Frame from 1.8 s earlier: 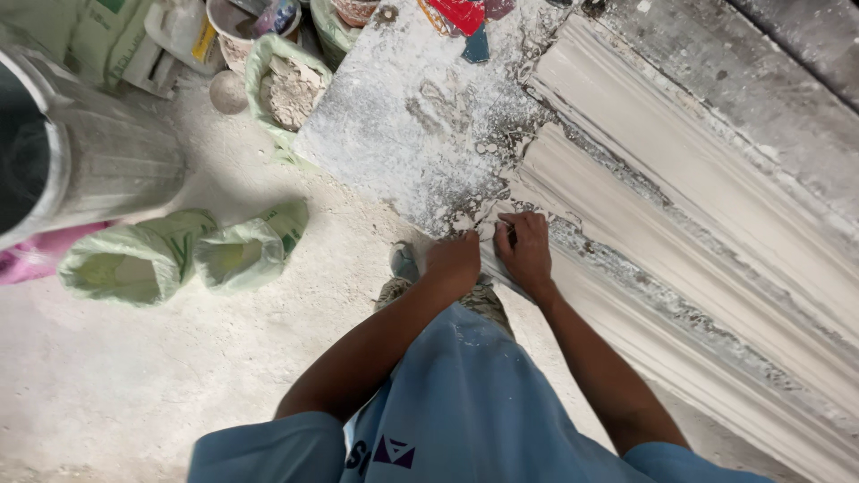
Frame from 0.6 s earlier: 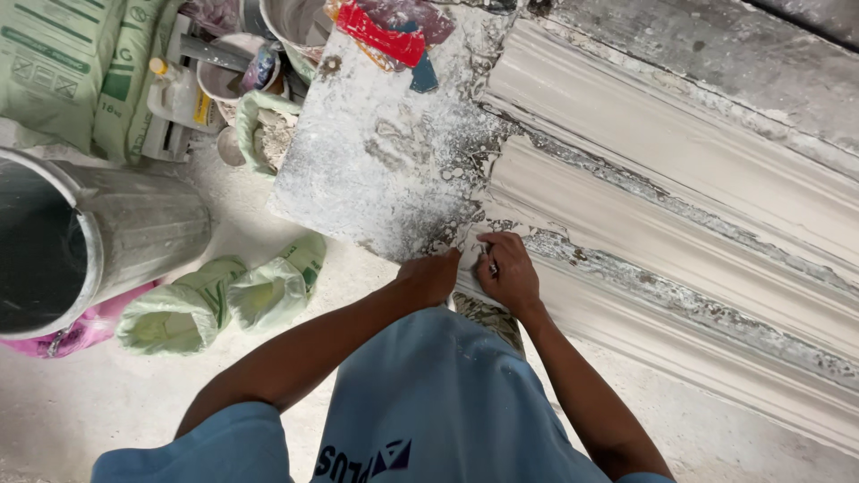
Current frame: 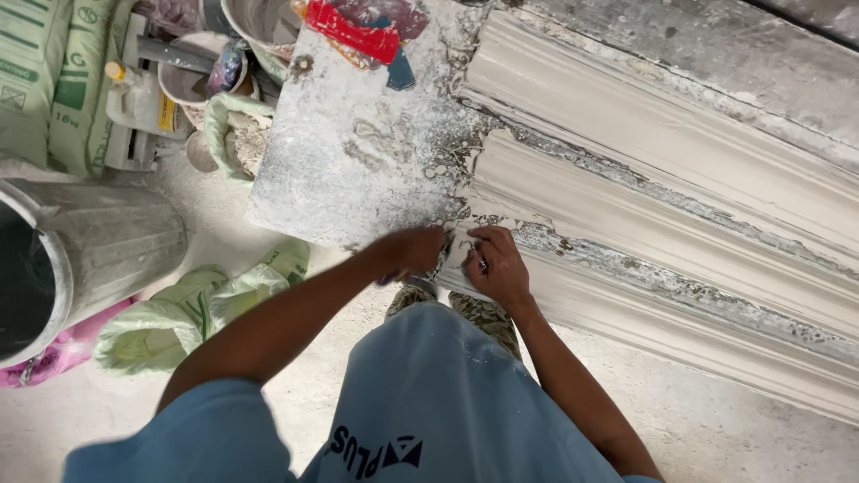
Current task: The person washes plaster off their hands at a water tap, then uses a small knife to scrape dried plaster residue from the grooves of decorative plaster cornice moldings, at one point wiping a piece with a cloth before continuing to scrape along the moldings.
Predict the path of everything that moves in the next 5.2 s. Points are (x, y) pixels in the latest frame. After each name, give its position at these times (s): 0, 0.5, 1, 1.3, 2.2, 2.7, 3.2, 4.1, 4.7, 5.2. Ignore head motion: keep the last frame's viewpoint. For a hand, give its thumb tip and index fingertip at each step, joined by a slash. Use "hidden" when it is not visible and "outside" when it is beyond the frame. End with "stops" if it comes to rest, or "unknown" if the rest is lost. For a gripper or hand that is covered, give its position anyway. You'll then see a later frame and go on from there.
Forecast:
small putty knife with purple handle: (419, 260) (443, 241) (441, 247) (419, 256) (405, 260) (424, 232) (415, 224) (378, 256) (347, 344) (374, 248)
left hand: (433, 251)/(432, 240) (442, 266)/(439, 255) (463, 237)/(456, 228) (441, 244)/(433, 229) (400, 282)/(417, 258) (415, 260)/(427, 238) (416, 246)/(425, 223) (376, 246)/(382, 275) (346, 326)/(353, 350) (389, 264)/(380, 258)
right hand: (473, 251)/(479, 256) (472, 252)/(480, 258) (473, 251)/(478, 251) (475, 246)/(482, 252) (474, 241)/(481, 246) (474, 243)/(480, 248) (474, 241)/(480, 244) (479, 236)/(488, 245) (472, 231)/(479, 228) (521, 170)/(517, 156)

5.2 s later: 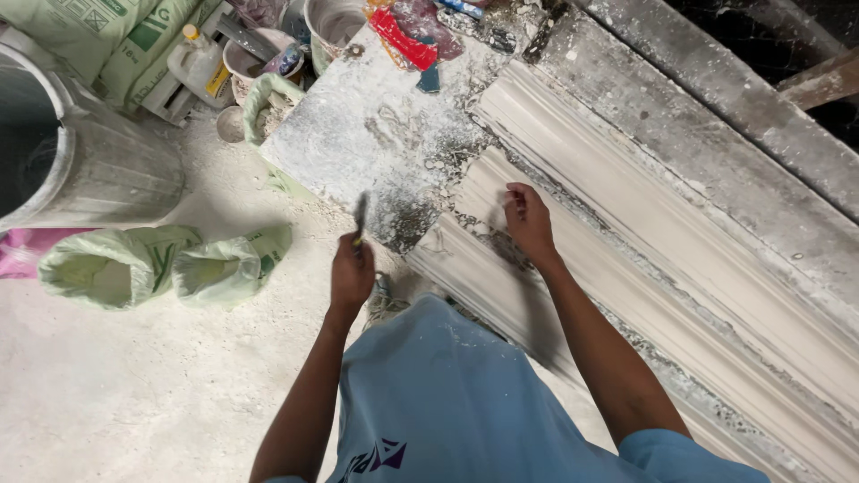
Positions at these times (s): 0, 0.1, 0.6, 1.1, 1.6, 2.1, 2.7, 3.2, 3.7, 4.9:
small putty knife with purple handle: (360, 225) (404, 210) (450, 200) (456, 206) (459, 206) (463, 215) (464, 197) (461, 205) (458, 223) (478, 178)
left hand: (368, 243)/(362, 236) (402, 227)/(395, 224) (440, 222)/(439, 207) (443, 233)/(443, 214) (448, 234)/(444, 223) (453, 237)/(449, 229) (449, 210)/(449, 206) (448, 219)/(447, 211) (474, 214)/(468, 213) (471, 182)/(463, 185)
right hand: (505, 195)/(505, 184) (499, 189)/(502, 187) (456, 167)/(466, 172) (471, 155)/(468, 166) (493, 173)/(505, 172) (495, 190)/(499, 184) (490, 188)/(500, 188) (496, 193)/(502, 206) (492, 201)/(496, 203) (498, 193)/(502, 203)

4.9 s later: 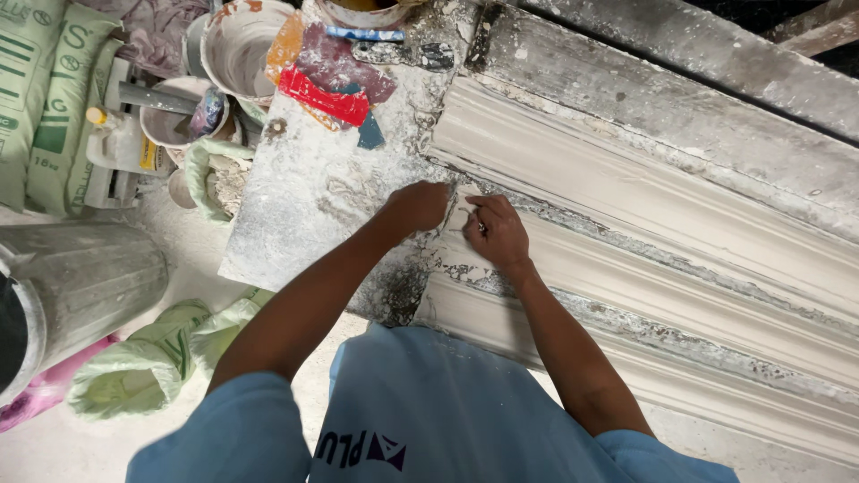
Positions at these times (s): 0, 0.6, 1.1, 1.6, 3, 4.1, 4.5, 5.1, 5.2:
small putty knife with purple handle: (447, 197) (419, 259) (496, 237) (553, 226) (527, 201) (494, 211) (530, 215) (579, 235) (599, 242)
left hand: (440, 205)/(434, 208) (415, 274)/(408, 257) (492, 235)/(492, 255) (532, 242)/(525, 217) (483, 201)/(484, 197) (464, 208)/(486, 195) (505, 202)/(525, 205) (560, 223)/(571, 222) (583, 231)/(594, 231)
right hand: (472, 216)/(480, 226) (475, 217)/(480, 214) (519, 272)/(519, 245) (568, 241)/(556, 220) (522, 212)/(515, 199) (644, 326)/(673, 311) (642, 329)/(667, 316) (634, 331)/(662, 318) (633, 331)/(661, 317)

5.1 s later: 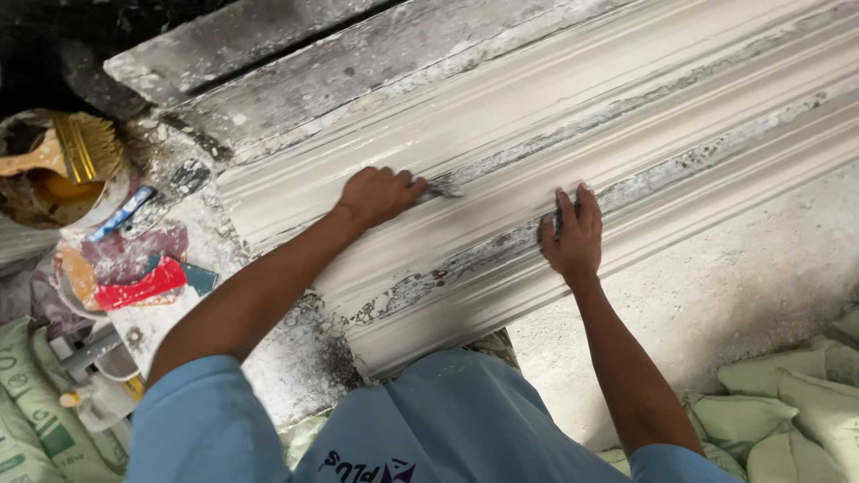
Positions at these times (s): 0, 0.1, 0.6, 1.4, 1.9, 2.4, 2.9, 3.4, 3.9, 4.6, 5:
small putty knife with purple handle: (432, 189) (454, 178) (493, 161) (635, 92) (735, 51) (824, 12) (822, 6) outside outside outside outside
left hand: (408, 195)/(417, 184) (433, 182)/(443, 172) (467, 166)/(479, 155) (613, 95)/(620, 86) (717, 56)/(713, 50) (808, 18)/(797, 12) (811, 15)/(807, 3) outside outside outside outside
right hand: (549, 219)/(559, 190) (549, 219)/(558, 190) (533, 224)/(551, 193) (737, 135)/(759, 108) (737, 138)/(745, 115) (731, 155)/(743, 124) outside outside outside outside outside

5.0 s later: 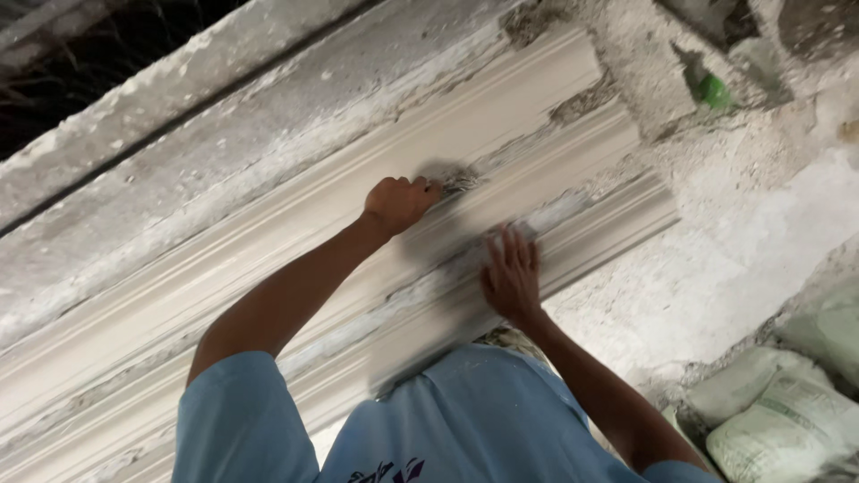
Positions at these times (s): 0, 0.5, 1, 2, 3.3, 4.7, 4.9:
small putty knife with purple handle: (446, 186) (545, 127) (591, 106) (575, 239) (661, 168) (631, 129) (621, 119)
left hand: (418, 200)/(432, 182) (518, 138)/(531, 121) (572, 112)/(571, 107) (550, 278)/(557, 263) (543, 186)/(529, 158) stops
right hand: (486, 261)/(492, 231) (602, 172)/(612, 141) (604, 171)/(614, 140) (583, 263)/(566, 250) (661, 175)/(650, 161) (636, 132)/(623, 123) (638, 132)/(626, 122)

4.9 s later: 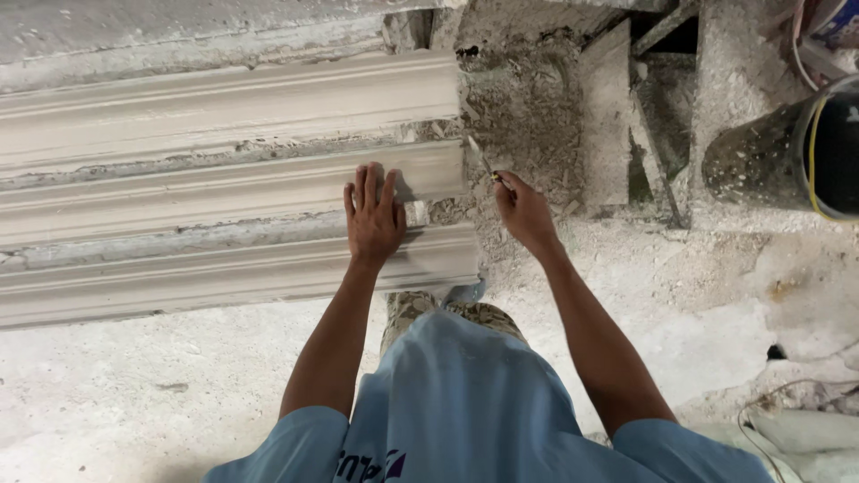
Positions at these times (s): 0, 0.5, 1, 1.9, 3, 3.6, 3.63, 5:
small putty knife with purple handle: (490, 170) (500, 306) (506, 283) (506, 196) (84, 368) outside outside outside
left hand: (395, 203)/(390, 169) (395, 204)/(389, 171) (393, 202)/(387, 170) (400, 244)/(393, 218) (82, 409)/(117, 400) (74, 448)/(95, 447) (72, 448)/(93, 447) outside
right hand: (496, 189)/(498, 176) (514, 316)/(513, 302) (507, 297)/(507, 281) (491, 218)/(504, 224) (95, 376)/(89, 363) outside outside outside

